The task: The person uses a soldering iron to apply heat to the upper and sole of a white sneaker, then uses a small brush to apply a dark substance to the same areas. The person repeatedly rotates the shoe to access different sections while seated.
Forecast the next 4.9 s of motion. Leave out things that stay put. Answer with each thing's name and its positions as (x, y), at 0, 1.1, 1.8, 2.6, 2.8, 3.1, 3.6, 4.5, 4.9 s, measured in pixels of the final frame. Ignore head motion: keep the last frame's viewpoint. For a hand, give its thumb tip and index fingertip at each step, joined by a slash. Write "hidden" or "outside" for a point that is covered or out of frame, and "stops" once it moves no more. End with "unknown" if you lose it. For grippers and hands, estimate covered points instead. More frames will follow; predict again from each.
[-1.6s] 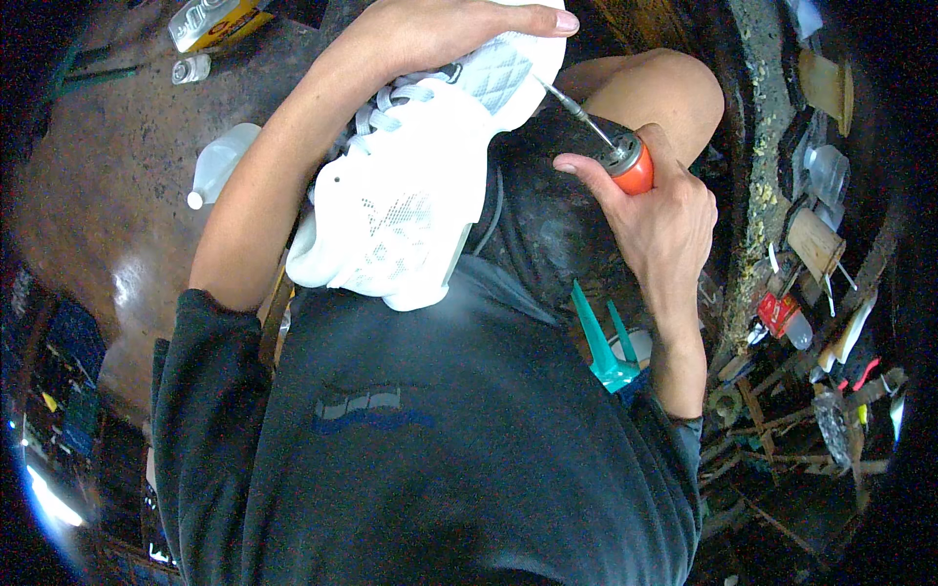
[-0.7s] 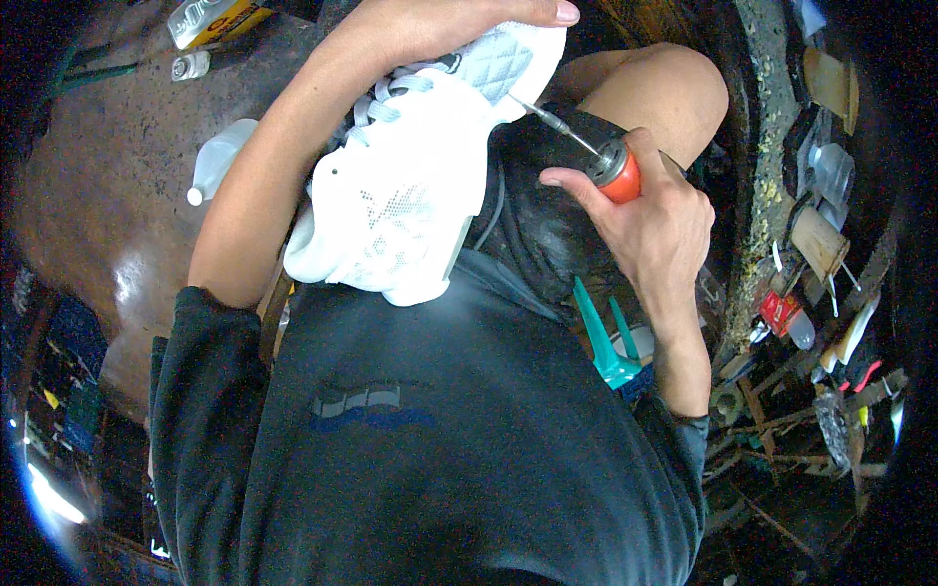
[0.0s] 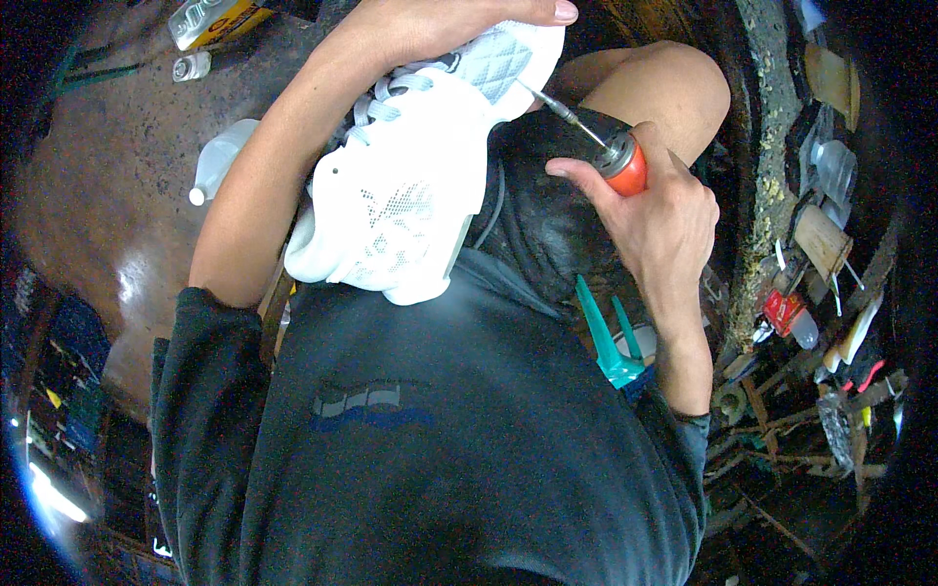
orange rotary tool with metal bit: (617, 157) (632, 142) (636, 145) (637, 150) (635, 152) (628, 160) (638, 150) stops
left hand: (573, 12)/outside (565, 8)/outside (559, 13)/(510, 7) (581, 15)/outside (565, 12)/outside (558, 8)/outside (559, 12)/outside (551, 10)/outside (563, 10)/(514, 11)
right hand: (550, 168)/(635, 153) (560, 145)/(643, 151) (564, 151)/(643, 149) (565, 160)/(639, 149) (563, 163)/(637, 150) (566, 173)/(633, 147) (571, 162)/(635, 147) stops

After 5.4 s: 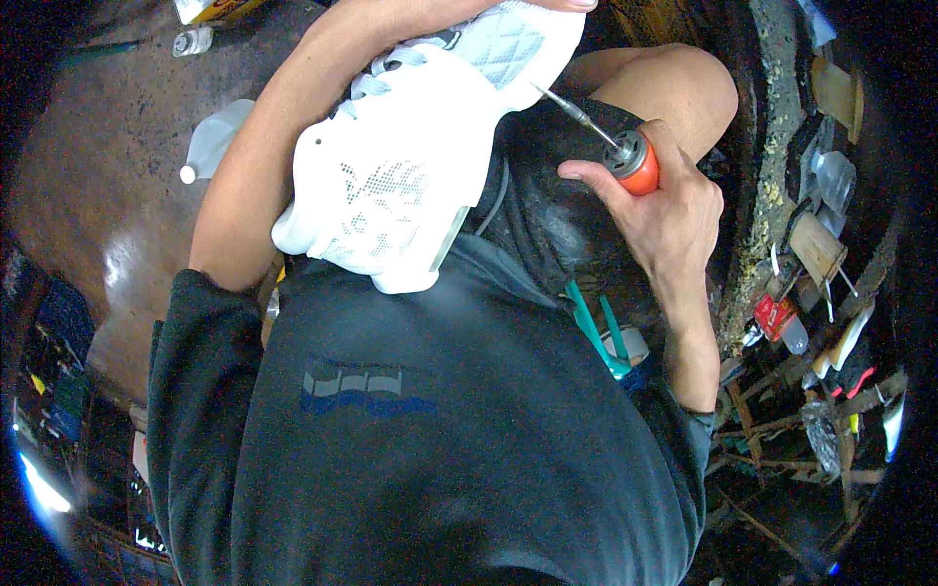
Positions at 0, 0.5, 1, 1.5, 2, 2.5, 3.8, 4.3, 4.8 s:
white sneaker: (425, 136) (425, 135) (424, 135) (426, 136) (410, 102) (330, 35) (289, 58) stops
orange rotary tool with metal bit: (627, 157) (621, 162) (616, 162) (615, 160) (660, 170) (529, 204) (480, 191) (479, 184) (477, 181)
left hand: (578, 1)/outside outside outside outside outside unknown
right hand: (566, 168)/(634, 141) (561, 173)/(631, 146) (560, 174)/(630, 146) (556, 172)/(628, 144) (596, 159)/(649, 151) (453, 212)/(519, 114) (379, 208)/(497, 84) (375, 200)/(495, 83) (370, 198)/(496, 80)

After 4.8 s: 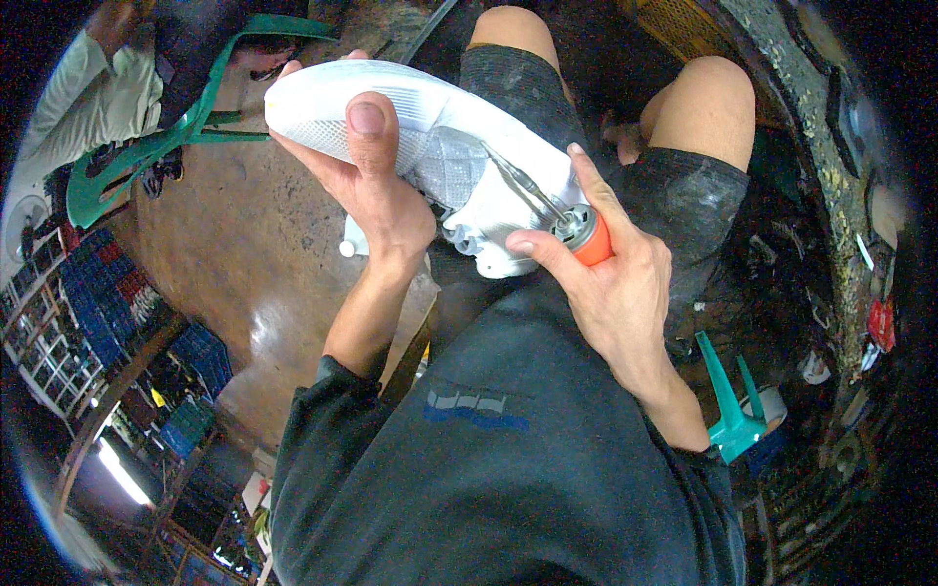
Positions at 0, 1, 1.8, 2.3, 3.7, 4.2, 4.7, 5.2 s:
orange rotary tool with metal bit: (579, 230) (583, 226) (581, 222) (577, 217) (574, 210) (574, 204) (580, 197) (581, 206)
left hand: (355, 96)/(286, 75) (371, 91)/(294, 68) stops
right hand: (505, 247)/(578, 153) (507, 248)/(580, 153) (503, 243)/(581, 156) (496, 241)/(578, 151) (491, 239)/(577, 151) (492, 230)/(573, 153) (497, 217)/(573, 155) (496, 230)/(573, 156)

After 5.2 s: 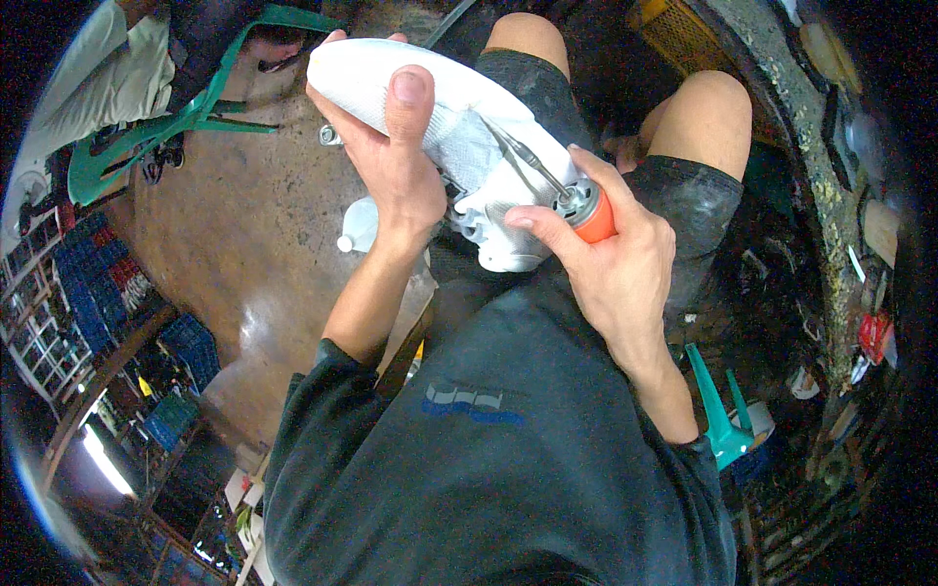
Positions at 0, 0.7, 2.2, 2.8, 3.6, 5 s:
white sneaker: (457, 142) (455, 141) (451, 144) (471, 135) (480, 134) (544, 184)
orange rotary tool with metal bit: (583, 205) (603, 218) (577, 224) (591, 213) (596, 207) (722, 208)
left hand: (408, 64)/(338, 39) (374, 68)/(338, 39) (397, 92)/(337, 35) (420, 71)/(354, 32) (442, 52)/(361, 28) (626, 65)/(609, 87)
right hand: (501, 223)/(577, 159) (533, 228)/(587, 162) (501, 239)/(572, 141) (519, 224)/(579, 146) (521, 214)/(578, 149) (676, 200)/(710, 201)

